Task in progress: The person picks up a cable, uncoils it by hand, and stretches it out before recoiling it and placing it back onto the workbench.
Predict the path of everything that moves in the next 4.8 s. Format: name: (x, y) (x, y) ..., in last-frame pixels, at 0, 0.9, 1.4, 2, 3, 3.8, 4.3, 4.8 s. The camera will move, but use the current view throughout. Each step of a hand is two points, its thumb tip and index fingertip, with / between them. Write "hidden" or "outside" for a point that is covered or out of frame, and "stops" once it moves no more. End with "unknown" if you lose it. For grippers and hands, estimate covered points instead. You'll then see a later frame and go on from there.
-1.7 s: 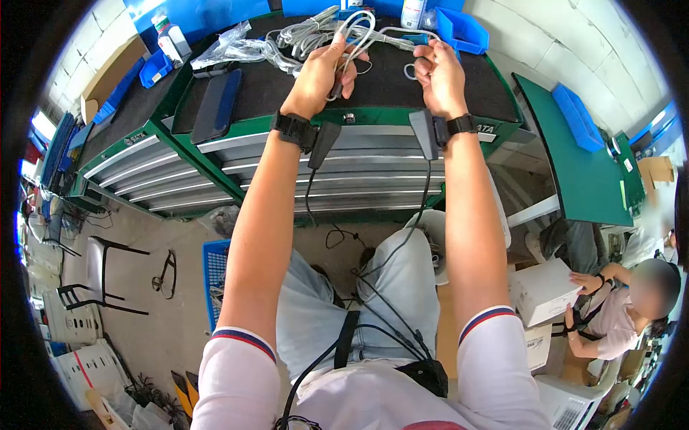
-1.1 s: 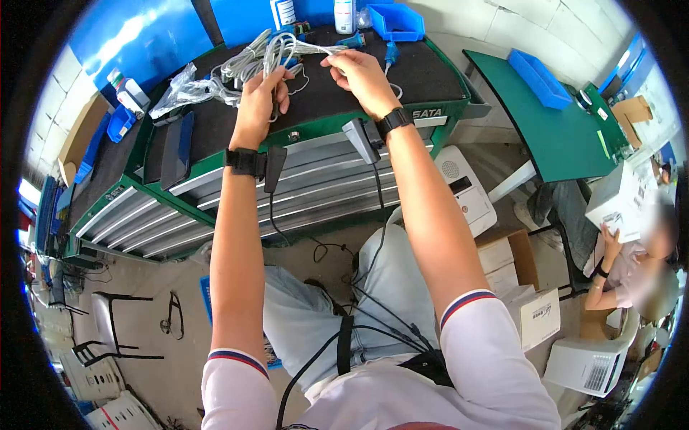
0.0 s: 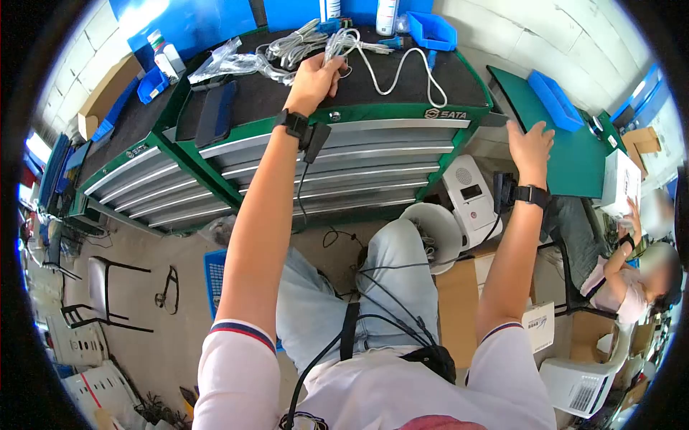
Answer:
grey cable with blue connector: (355, 52) (348, 46) (337, 50) (362, 53) (339, 57) (358, 50) (348, 52) (351, 51)
left hand: (341, 59)/(343, 71) (337, 54)/(338, 69) (339, 45)/(335, 74) (366, 55)/(363, 87) (328, 45)/(346, 61) (339, 51)/(340, 67) (336, 49)/(340, 61) (340, 60)/(346, 58)
right hand: (508, 122)/(544, 123) (364, 77)/(378, 46) (375, 54)/(372, 56) (362, 64)/(358, 71) (379, 40)/(372, 45) (348, 75)/(352, 76) (368, 49)/(354, 54) (371, 45)/(378, 66)

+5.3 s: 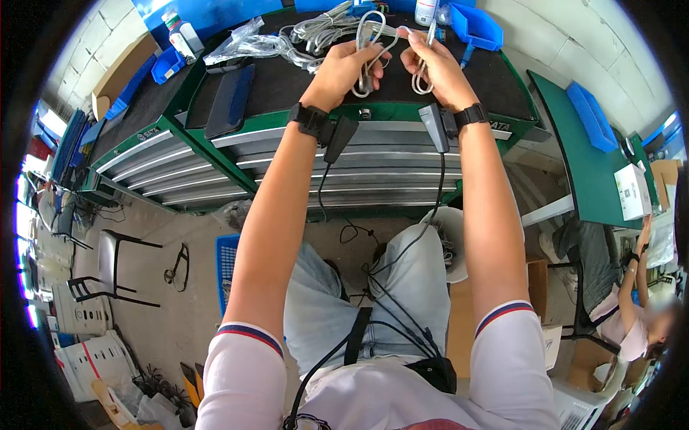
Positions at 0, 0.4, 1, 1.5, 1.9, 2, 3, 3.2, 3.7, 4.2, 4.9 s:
grey cable with blue connector: (390, 45) (384, 47) (390, 42) (395, 41) (402, 42) (402, 42) (412, 41) (408, 37) (396, 38) (392, 37) (388, 39)
left hand: (380, 46)/(387, 60) (384, 50)/(385, 55) (358, 44)/(357, 47) (356, 43)/(365, 56) (362, 50)/(363, 60) (361, 49)/(363, 58) (373, 60)/(373, 59) (372, 57)/(373, 61) (367, 51)/(369, 51) (352, 30)/(361, 42) (342, 29)/(360, 54)
right hand: (413, 34)/(395, 31) (414, 35)/(394, 42) (418, 38)/(408, 48) (424, 39)/(417, 31) (434, 42)/(429, 33) (436, 41)/(432, 33) (437, 41)/(431, 44) (441, 36)/(436, 38) (435, 32)/(426, 41) (442, 39)/(433, 38) (432, 34)/(423, 41)

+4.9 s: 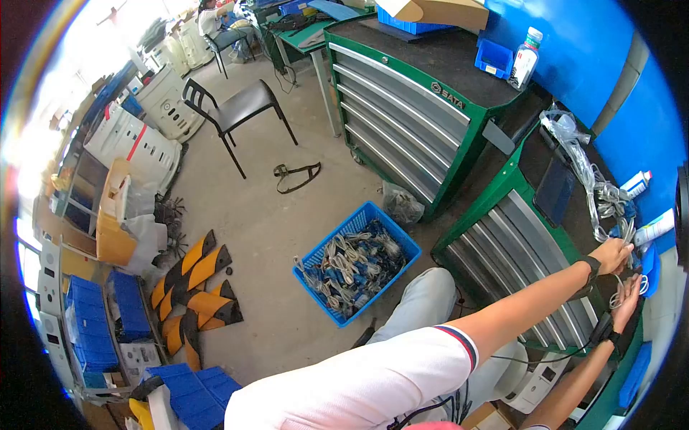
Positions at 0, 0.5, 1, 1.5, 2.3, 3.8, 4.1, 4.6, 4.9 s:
grey cable with blue connector: (631, 263) (629, 261) (628, 264) (631, 261) (632, 278) (633, 255) (630, 265) (632, 243) (636, 251)
left hand: (630, 245)/(621, 264) (631, 247)/(626, 248) (635, 250)/(619, 268) (635, 259)/(623, 269) (622, 270)/(617, 270) (623, 261)/(624, 249) (625, 265)/(624, 255) (624, 252)/(623, 248) (624, 260)/(624, 254)
right hand: (641, 278)/(635, 275) (630, 274)/(628, 262) (614, 271)/(618, 263) (618, 271)/(618, 265) (631, 283)/(634, 271) (630, 263)/(623, 260) (630, 262)/(624, 274) (636, 265)/(628, 256) (633, 264)/(629, 253)

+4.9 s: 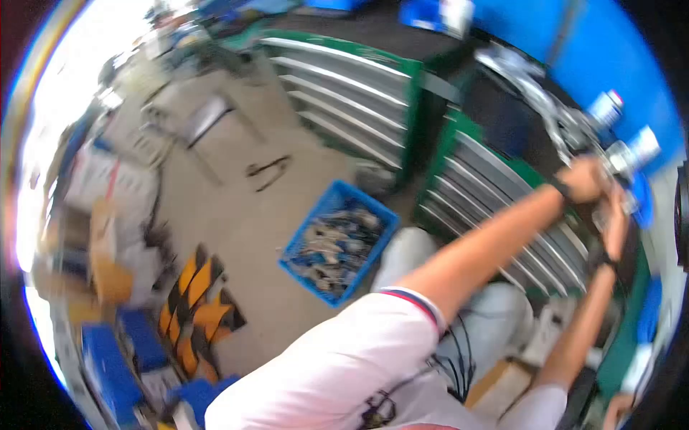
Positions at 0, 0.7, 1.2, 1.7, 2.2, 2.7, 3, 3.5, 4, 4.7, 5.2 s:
grey cable with blue connector: (616, 174) (609, 188) (604, 174) (620, 192) (625, 194) (608, 190) (610, 194) (616, 201) (605, 191) (604, 183) (598, 172)
left hand: (603, 185)/(602, 179) (606, 172)/(599, 184) (601, 153)/(596, 160) (599, 183)/(592, 184) (590, 145)/(593, 155) (595, 182)/(588, 186) (597, 178)/(588, 185) (589, 142)/(591, 153) (599, 196)/(596, 189) (600, 190)/(596, 192) (601, 183)/(590, 180)
right hand: (616, 188)/(610, 178) (631, 203)/(622, 193) (594, 189)/(592, 191) (627, 197)/(611, 198) (629, 200)/(621, 197) (607, 191)/(595, 203) (607, 189)/(601, 196) (622, 201)/(614, 201) (601, 196)/(595, 188) (597, 193)/(593, 184) (599, 190)/(588, 184)

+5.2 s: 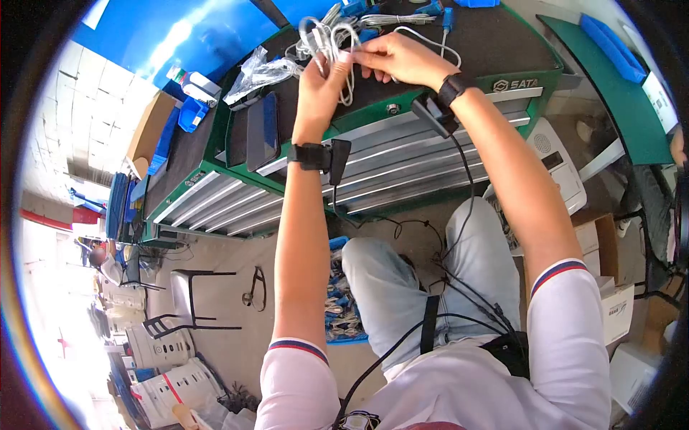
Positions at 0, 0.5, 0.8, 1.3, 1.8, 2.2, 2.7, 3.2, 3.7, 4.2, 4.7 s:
grey cable with blue connector: (336, 52) (322, 64) (313, 61) (339, 58) (306, 176) (269, 247) (351, 274) (373, 269) (390, 271) (391, 269) (362, 262)
left hand: (345, 54)/(347, 63) (326, 54)/(331, 62) (305, 54)/(320, 51) (357, 70)/(355, 68) (310, 183)/(327, 194) (273, 241)/(288, 252) (357, 294)/(373, 276) (371, 273)/(397, 272) (401, 286)/(401, 290) (399, 285)/(404, 290) (344, 254)/(376, 272)
right hand: (354, 60)/(354, 67) (366, 87)/(353, 68) (398, 76)/(394, 64) (361, 100)/(371, 92) (417, 137)/(432, 129) (452, 191)/(456, 192) (459, 227)/(469, 232) (409, 293)/(416, 280) (433, 290)/(436, 275) (410, 89)/(404, 82) (385, 54)/(391, 49)

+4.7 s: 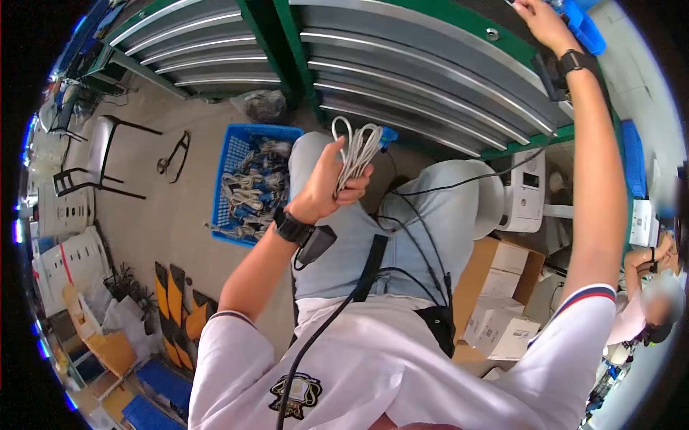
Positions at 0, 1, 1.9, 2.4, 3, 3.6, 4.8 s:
grey cable with blue connector: (356, 154) (392, 183) (394, 176) (405, 183) (404, 200) (424, 197) (420, 176)
thin white twist tie: (510, 3) (380, 182) (378, 192) (382, 195) (388, 207) (401, 201) (401, 200)
left hand: (338, 134)/(367, 174) (368, 186)/(377, 193) (375, 175)/(386, 198) (385, 175)/(384, 205) (394, 190)/(391, 224) (408, 200)/(408, 194) (413, 189)/(422, 192)
right hand: (516, 2)/(519, 4) (391, 194)/(404, 200) (401, 197)/(397, 194) (409, 204)/(408, 185) (402, 218)/(400, 203) (408, 207)/(400, 205) (413, 215)/(409, 225)

